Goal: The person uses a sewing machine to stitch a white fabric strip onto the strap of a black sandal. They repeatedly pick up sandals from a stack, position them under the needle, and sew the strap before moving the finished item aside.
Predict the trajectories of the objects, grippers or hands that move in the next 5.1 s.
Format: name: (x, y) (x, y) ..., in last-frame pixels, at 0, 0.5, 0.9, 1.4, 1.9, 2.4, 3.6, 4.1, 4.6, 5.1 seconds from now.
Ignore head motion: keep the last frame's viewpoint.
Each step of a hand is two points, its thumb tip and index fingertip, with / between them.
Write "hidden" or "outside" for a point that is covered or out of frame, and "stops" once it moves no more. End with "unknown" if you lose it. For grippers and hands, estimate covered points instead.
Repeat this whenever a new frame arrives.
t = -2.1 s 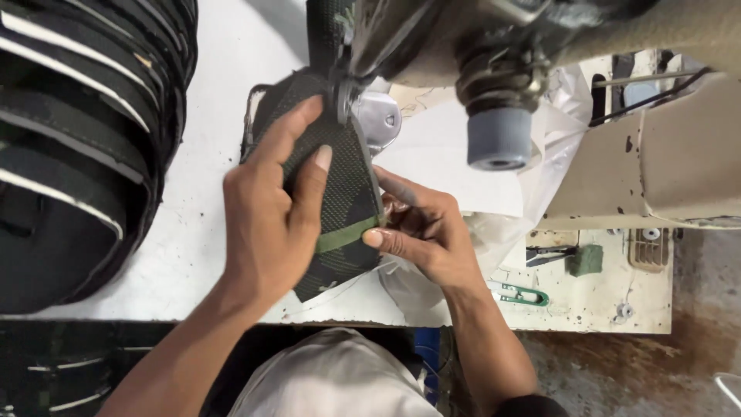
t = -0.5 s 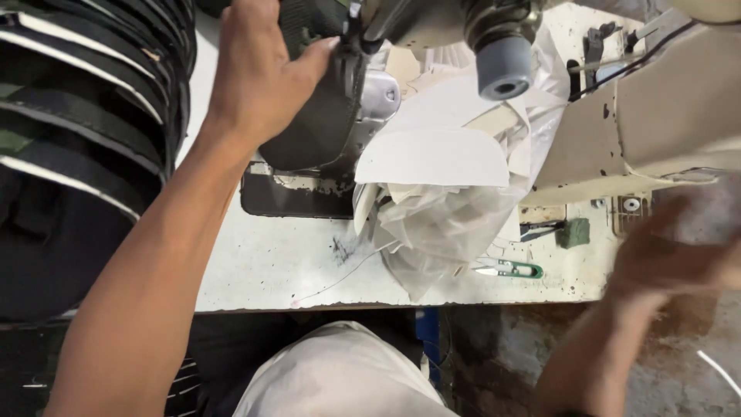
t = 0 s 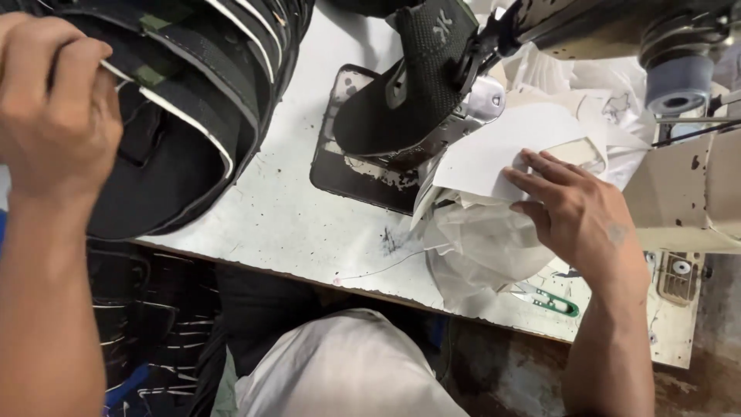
black shoe upper with green trim: (156, 145) (171, 167) (328, 213) (271, 174) (274, 193) (359, 180) (403, 93) (425, 92) stops
black shoe upper with green trim: hidden hidden (162, 149) (162, 149) (162, 149) (162, 149) (162, 149) (162, 149) (162, 149) (177, 137)
white half-oval insert: (492, 168) (516, 164) (548, 213) (394, 196) (311, 176) (405, 170) hidden hidden hidden hidden
left hand: (64, 87)/(83, 64) (161, 254)/(149, 259) (340, 319)/(329, 305) (272, 214)/(256, 196) (272, 227)/(245, 219) (369, 174)/(373, 125) (416, 111)/(416, 66) (435, 68)/(427, 41) unknown
right hand: (519, 200)/(506, 177) (589, 176)/(564, 157) (562, 193)/(556, 189) (413, 231)/(420, 219) (334, 238)/(326, 221) (390, 230)/(402, 172) (445, 144)/(480, 129) outside (499, 197)/(510, 163) (519, 179)/(513, 174)

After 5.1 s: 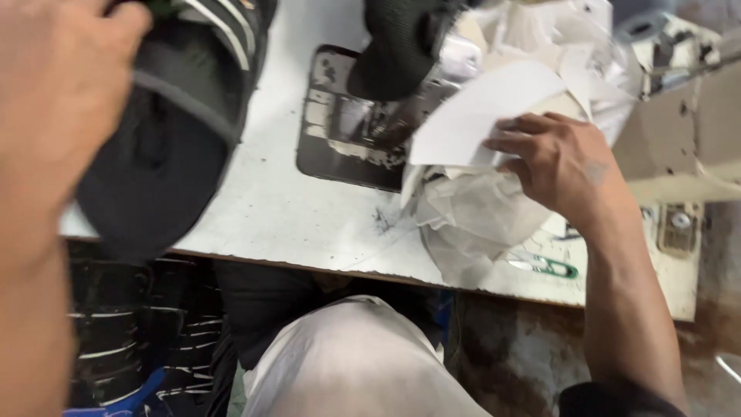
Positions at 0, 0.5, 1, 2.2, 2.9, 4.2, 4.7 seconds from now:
black shoe upper with green trim: (156, 139) (312, 207) (276, 184) (348, 176) (374, 116) (407, 67) (365, 74)
black shoe upper with green trim: hidden (166, 115) (166, 115) (166, 115) (166, 115) (166, 115) (186, 100)
white half-oval insert: (463, 133) (468, 147) (658, 109) (379, 132) hidden hidden hidden
left hand: (90, 58)/(94, 47) (320, 304)/(312, 300) (284, 248)/(254, 239) (350, 168)/(340, 117) (389, 90)/outside (409, 7)/outside outside
right hand: (505, 155)/(499, 151) (525, 134)/(505, 122) (609, 151)/(615, 156) (384, 214)/(386, 158) (413, 165)/(446, 143) unknown

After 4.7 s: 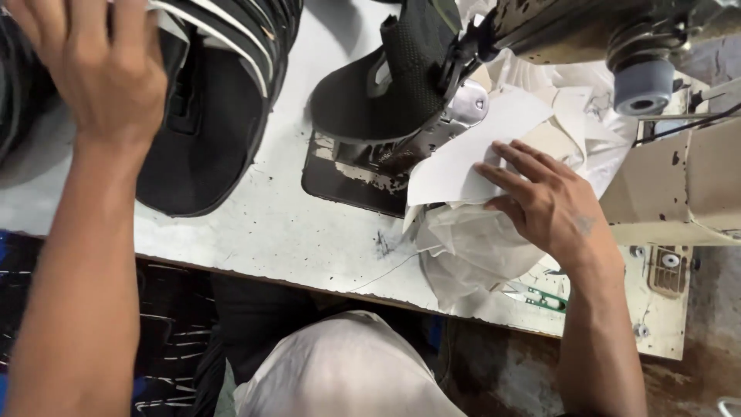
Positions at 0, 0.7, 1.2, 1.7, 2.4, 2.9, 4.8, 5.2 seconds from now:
black shoe upper with green trim: (197, 122) (254, 270) (314, 282) (252, 266) (243, 219) (267, 226) (394, 111) (406, 100)
white half-oval insert: (463, 174) (544, 142) (508, 181) (327, 205) (301, 196) (318, 218) hidden hidden
left hand: (112, 17)/outside (287, 350)/(271, 342) (289, 327)/(299, 293) (221, 290)/(176, 262) (242, 282)/(230, 252) (265, 269)/(228, 242) (396, 96)/(389, 33) (402, 57)/(397, 53)
right hand: (489, 204)/(476, 168) (549, 183)/(553, 172) (519, 219)/(526, 194) (354, 236)/(358, 224) (321, 234)/(320, 223) (321, 277)/(323, 248) (431, 160)/(463, 145) (734, 254)/outside

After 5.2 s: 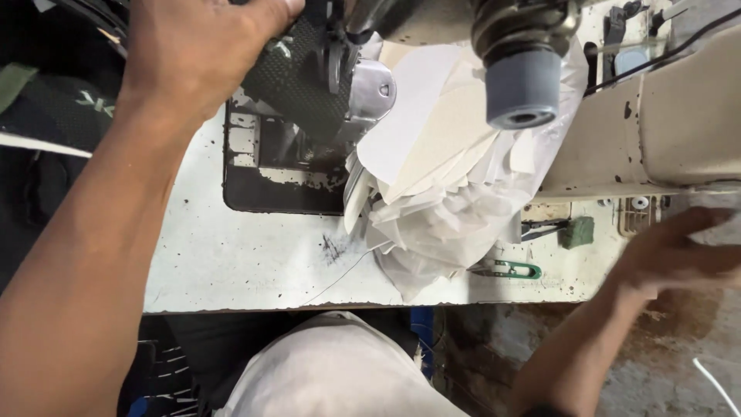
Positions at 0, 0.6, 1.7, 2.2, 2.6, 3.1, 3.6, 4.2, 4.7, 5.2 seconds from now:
black shoe upper with green trim: (295, 70) (270, 45) (270, 45) (270, 45) (270, 45) (270, 45) (270, 45) (270, 45) (270, 45) hidden
black shoe upper with green trim: (46, 156) (20, 188) (243, 167) (181, 147) (202, 141) (198, 155) (272, 149) (301, 130) (272, 77) (284, 37)
white half-oval insert: (405, 110) (405, 110) (404, 107) (388, 90) (299, 182) (151, 185) (271, 189) (354, 118) (311, 182) hidden
left hand: (279, 9)/(271, 5) (79, 99)/outside (230, 297)/(237, 268) (104, 270)/(83, 240) (130, 258)/(117, 228) (138, 252)/(121, 225) (218, 192)/(193, 125) (288, 82)/(282, 23) (266, 135)/(265, 56) (293, 13)/outside
right hand: (722, 200)/outside (457, 63)/(396, 66) (430, 92)/(407, 48) (414, 95)/(387, 63) (349, 203)/(346, 191) (224, 246)/(207, 228) (292, 233)/(276, 170) (340, 201)/(346, 124) (317, 123)/(361, 95) outside

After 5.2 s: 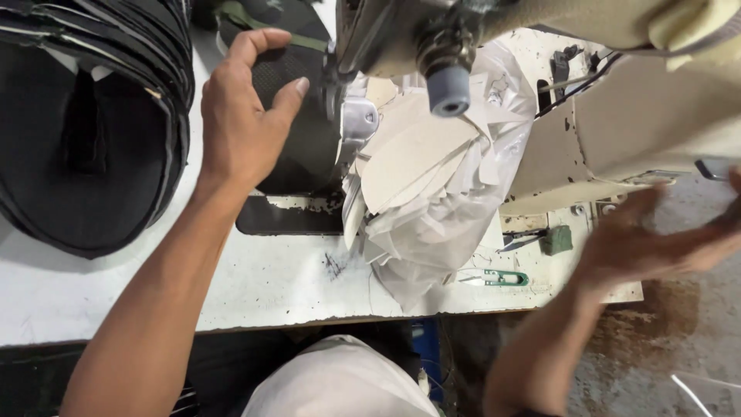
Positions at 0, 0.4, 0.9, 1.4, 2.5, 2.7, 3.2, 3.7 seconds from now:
black shoe upper with green trim: (83, 151) (83, 151) (83, 151) (83, 144) (212, 219) (152, 252) (167, 270) (248, 241)
cream half-oval insert: (411, 156) (411, 156) (411, 156) (410, 159) (377, 193) (288, 214) (201, 228) hidden
left hand: (307, 88)/(290, 45) (306, 67)/(287, 17) (113, 80)/(27, 17) (0, 26)/outside (210, 290)/(183, 275) (137, 278)/(130, 252) (167, 288)/(156, 286) (232, 232)/(217, 186)
right hand: (658, 176)/(719, 179) (661, 190)/(673, 174) (445, 174)/(424, 143) (479, 153)/(440, 142) (397, 213)/(398, 200) (317, 235)/(318, 225) (242, 279)/(231, 264) (291, 262)/(284, 209)

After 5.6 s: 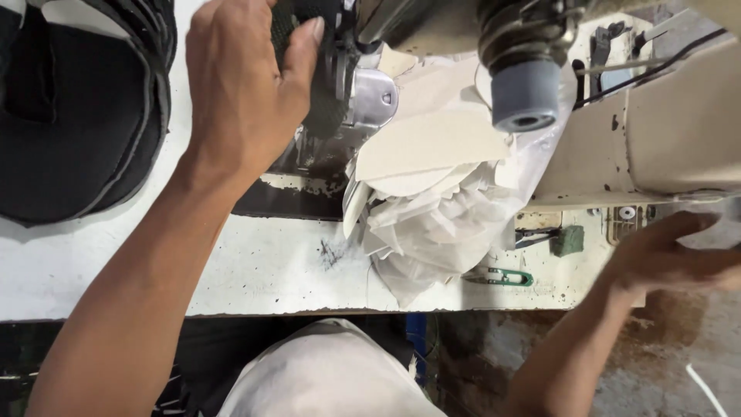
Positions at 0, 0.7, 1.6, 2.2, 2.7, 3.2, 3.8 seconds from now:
black shoe upper with green trim: (315, 70) outside stops
black shoe upper with green trim: (70, 116) (20, 58) (249, 171) (151, 134) (186, 161) (209, 167) (330, 170)
cream half-oval insert: (431, 145) (431, 145) (481, 91) (524, 159) (160, 184) (176, 186) hidden
left hand: (316, 24)/(288, 18) outside (213, 306)/(208, 298) (46, 271)/outside (99, 257)/(84, 228) (122, 253)/(22, 238) (328, 150)/(313, 94)
right hand: (707, 201)/outside (467, 155)/(446, 123) (525, 105)/(524, 86) (518, 181)/(544, 155) (214, 209)/(209, 191) (206, 266)/(211, 223) (370, 218)/(371, 144)

